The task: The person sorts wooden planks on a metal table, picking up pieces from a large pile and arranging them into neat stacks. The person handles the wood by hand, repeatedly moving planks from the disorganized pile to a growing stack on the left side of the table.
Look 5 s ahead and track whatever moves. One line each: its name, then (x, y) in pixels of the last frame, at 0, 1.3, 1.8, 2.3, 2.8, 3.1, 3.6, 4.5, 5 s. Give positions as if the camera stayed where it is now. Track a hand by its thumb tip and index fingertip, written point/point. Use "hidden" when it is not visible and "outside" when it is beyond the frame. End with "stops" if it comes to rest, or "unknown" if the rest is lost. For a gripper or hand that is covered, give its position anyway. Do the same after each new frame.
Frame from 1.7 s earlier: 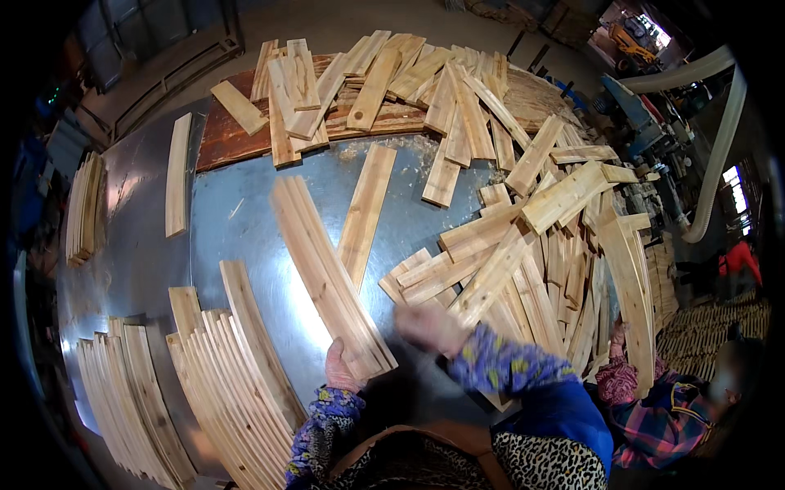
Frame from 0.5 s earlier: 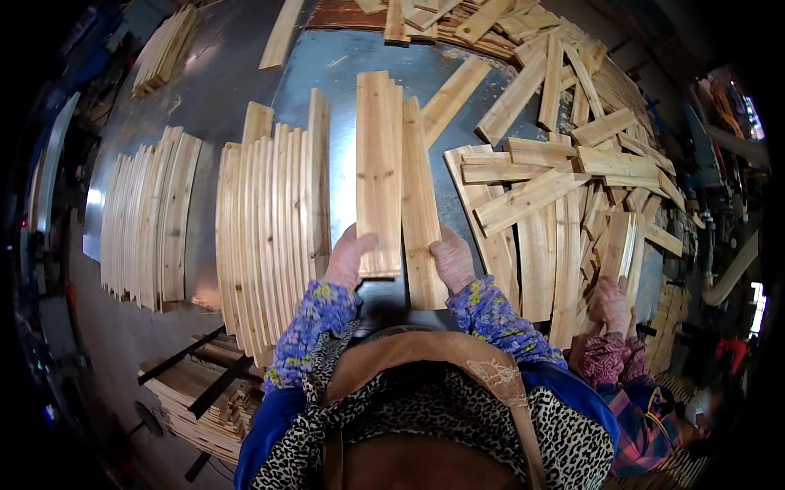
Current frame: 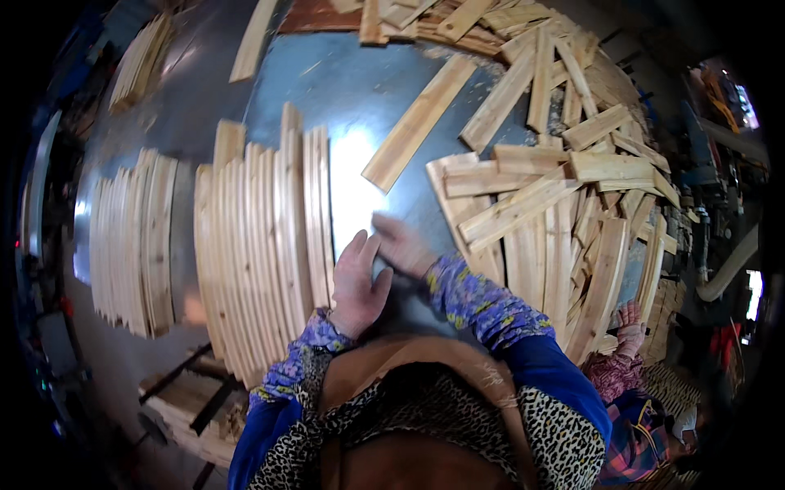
wide row of planks on edge: (248, 251) (248, 251) (248, 251) (248, 251) (248, 251) (248, 251) (282, 257) (331, 259) (287, 76)
long pale plank: (420, 122) (413, 127) (431, 117) (420, 122) (390, 215) (366, 229) (359, 243) hidden hidden
reddish flat plank: (498, 100) (501, 56) (458, 116) (441, 112) hidden hidden hidden hidden hidden
tan pine plank: (541, 80) (541, 80) (542, 66) (489, 148) (376, 226) hidden hidden hidden hidden
left hand: (382, 269)/(374, 239) (395, 181)/(385, 171) (428, 199)/(400, 161) (403, 209)/(392, 173) (389, 306)/(379, 283) (331, 304)/(324, 280) (202, 263)/(217, 266) (239, 265)/(257, 254) (169, 197)/(141, 134)
right hand: (376, 238)/(376, 212) (470, 124)/(471, 130) (522, 100)/(543, 102) (493, 192)/(467, 189) (394, 280)/(398, 261) (361, 299)/(377, 267) (349, 249)/(362, 231) (422, 180)/(399, 179) (454, 45)/(420, 36)

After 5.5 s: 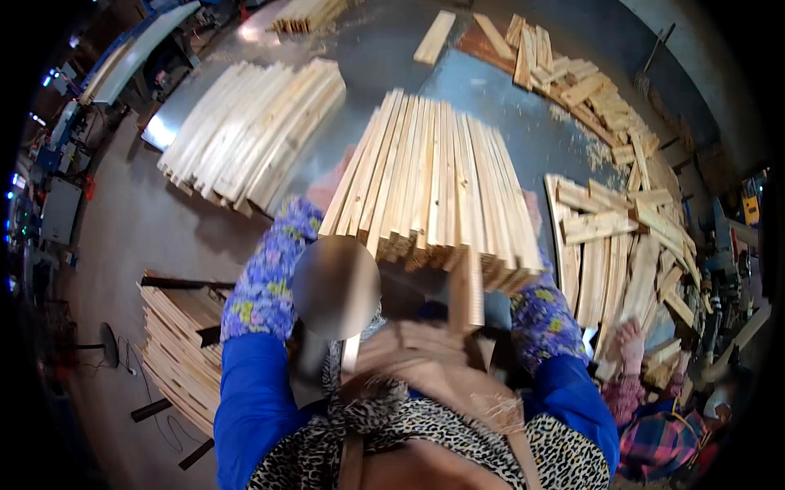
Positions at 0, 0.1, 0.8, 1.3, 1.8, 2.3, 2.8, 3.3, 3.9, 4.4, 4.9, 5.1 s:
wide row of planks on edge: (432, 190) (416, 194) (337, 165) (329, 156) stops
light wooden plank: (599, 225) (599, 225) (599, 225) (576, 204) (551, 175) (516, 181) (483, 179) (416, 175) hidden hidden hidden hidden
long narrow plank: hidden hidden hidden hidden (614, 197) (614, 197) (580, 173) (571, 132) (498, 158) (511, 243) (525, 245) (548, 262)
brown streaked plank: hidden hidden hidden hidden hidden hidden hidden (524, 167) (442, 196) (463, 202) (455, 195) (455, 218)
left hand: (371, 193)/(372, 172) (351, 212)/(350, 194) (370, 253)/(356, 220) (422, 242)/(416, 209) (475, 222)/(471, 205) (477, 252)/(451, 222) (435, 234)/(427, 228) (345, 260)/(325, 240) (444, 241)/(444, 229) (465, 247)/(446, 215) (466, 238)/(449, 199) (461, 224)/(451, 209)
right hand: (510, 198)/(500, 195) (482, 223)/(478, 220) (386, 216)/(378, 209) (547, 211)/(533, 216) (533, 258)/(552, 243) (493, 187)/(493, 185) (598, 202)/(603, 187) (556, 142)/(539, 140) (504, 160)/(497, 161) (513, 257)/(515, 264) (498, 316)/(501, 313) (521, 315)/(510, 313)

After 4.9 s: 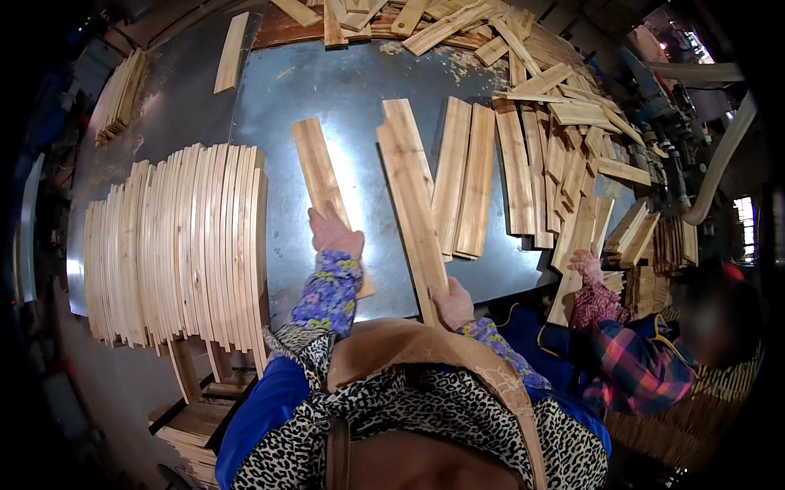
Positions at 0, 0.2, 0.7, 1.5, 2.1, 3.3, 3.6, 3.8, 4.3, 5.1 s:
long narrow plank: (411, 220) (444, 222) (457, 203) (276, 160) (277, 169) (468, 203) (497, 211) (511, 216) (517, 231) (514, 240)
brown streaked plank: (329, 202) (335, 229) (262, 238) hidden hidden hidden hidden hidden hidden hidden
pale knotted plank: (408, 153) (408, 153) (408, 153) (394, 154) (256, 180) (304, 199) stops
left hand: (361, 235)/(326, 208) (338, 236)/(331, 219) (265, 287)/(239, 265) (298, 254)/(293, 239) (277, 272)/(273, 247) (401, 264)/(398, 242) (404, 274)/(402, 253) (417, 277)/(415, 254) (426, 283)/(427, 264) (449, 280)/(462, 265)
right hand: (432, 289)/(437, 281) (457, 274)/(448, 275) (467, 270)/(463, 268) (388, 166)/(407, 150) (320, 121)/(302, 121) (532, 165)/(514, 146) (535, 166)/(533, 150) (545, 171)/(543, 156) (569, 191)/(564, 178) (542, 235)/(532, 223)

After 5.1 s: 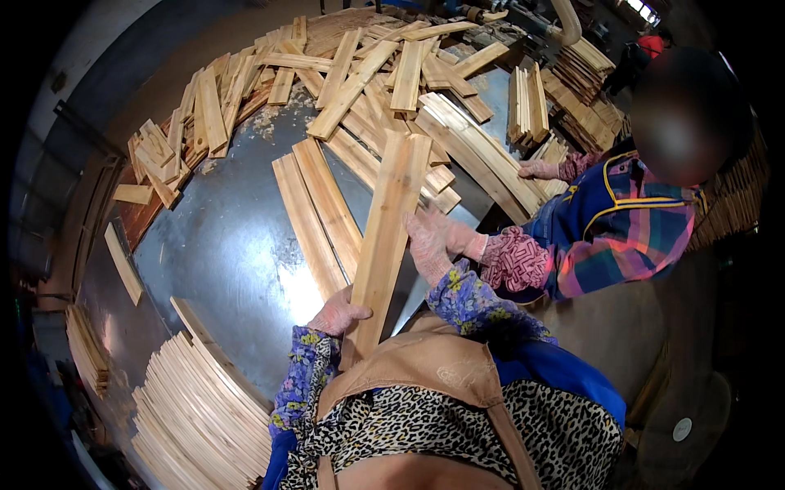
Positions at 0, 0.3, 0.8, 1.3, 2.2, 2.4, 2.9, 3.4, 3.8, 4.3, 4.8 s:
long narrow plank: (386, 239) (398, 212) (507, 132) (507, 132) hidden hidden hidden hidden hidden hidden hidden
pair of broad planks: (316, 218) (316, 218) (316, 218) (317, 218) (248, 382) (241, 370) (238, 365) (238, 365) (238, 365) (238, 365) hidden
short yellowish plank: hidden hidden hidden hidden hidden (228, 330) (212, 423) (172, 457) (192, 472) stops
flat yellowish plank: hidden hidden hidden (367, 176) hidden hidden hidden (331, 198) (282, 276) (247, 308) (174, 439)
long pine plank: hidden hidden hidden hidden hidden hidden hidden (353, 177) (353, 177) (338, 193) (226, 380)
left hand: (367, 314)/(375, 289) (391, 267)/(397, 245) (412, 213)/(386, 192) (355, 298)/(319, 284) (319, 434)/(299, 434) (288, 446)/(269, 443) (214, 440)/(201, 429) (195, 459)/(181, 459) (313, 336)/(308, 332) (273, 385)/(265, 386) (224, 484)/(233, 485)
right hand: (408, 211)/(395, 207) (411, 252)/(402, 247) (424, 242)/(419, 238) (332, 258)/(346, 219) (249, 372)/(247, 357) (259, 366)/(250, 347) (239, 392)/(212, 380) (347, 260)/(370, 230) (323, 267)/(334, 248) (350, 229)/(359, 204) (278, 418)/(278, 384)

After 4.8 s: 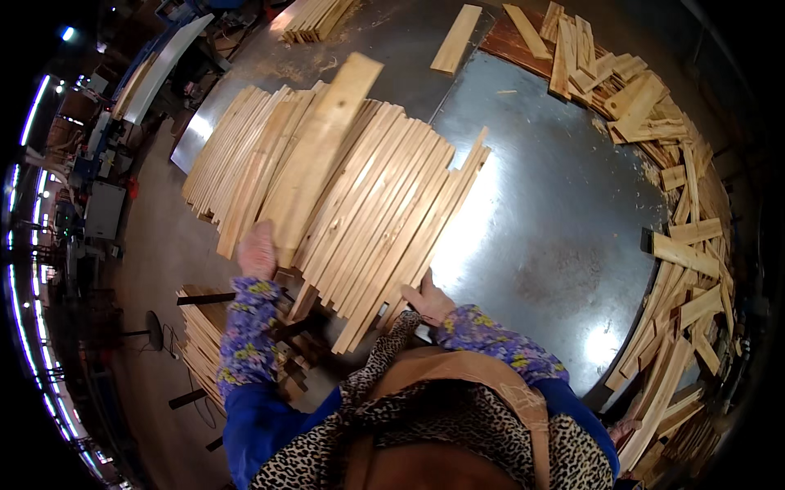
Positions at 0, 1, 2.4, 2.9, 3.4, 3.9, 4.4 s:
long pine plank: (439, 227) (493, 177) hidden hidden hidden hidden hidden
broad blond plank: (684, 252) (681, 241) (637, 190) (638, 191) (634, 192) (596, 199) (577, 200)
bunch of yellow planks: hidden hidden (690, 177) (691, 182) (680, 168) (678, 177) (652, 191)
left hand: (272, 222)/(272, 230) (555, 216)/(557, 187) (609, 241)/(604, 209) (612, 240)/(610, 212) (613, 236)/(611, 216) (575, 247)/(570, 235) (557, 251)/(552, 243)
right hand: (399, 285)/(426, 267) (636, 235)/(632, 233) (685, 218)/(698, 216) (679, 179)/(688, 196) (673, 164)/(677, 181) (672, 176)/(665, 190) (649, 200)/(639, 192)

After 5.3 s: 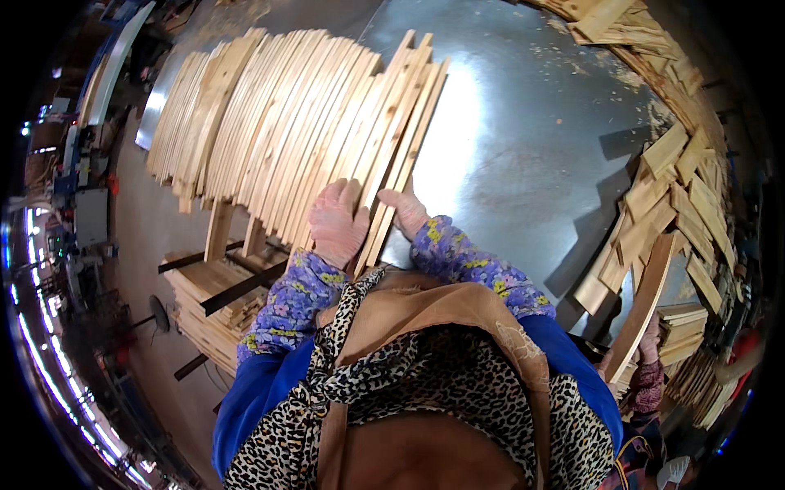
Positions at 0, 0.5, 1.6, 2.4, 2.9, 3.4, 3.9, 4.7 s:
bunch of yellow planks: (407, 159) (435, 148) (449, 135) (458, 135) (276, 83) (224, 106) stops
slim knotty plank: hidden hidden hidden hidden (426, 152) (409, 154) (421, 107) (350, 90)
left hand: (369, 209)/(359, 185) (405, 230)/(405, 191) (431, 196)/(410, 175) (441, 184)/(447, 184) (258, 145)/(254, 136) (192, 161)/(178, 151) (392, 190)/(381, 171) (357, 102)/(353, 68)
right hand: (381, 193)/(395, 170) (426, 172)/(410, 164) (437, 170)/(430, 164) (480, 101)/(463, 90) (419, 159)/(434, 149) (409, 104)/(440, 83) (424, 47)/(440, 44) (415, 105)/(414, 94)

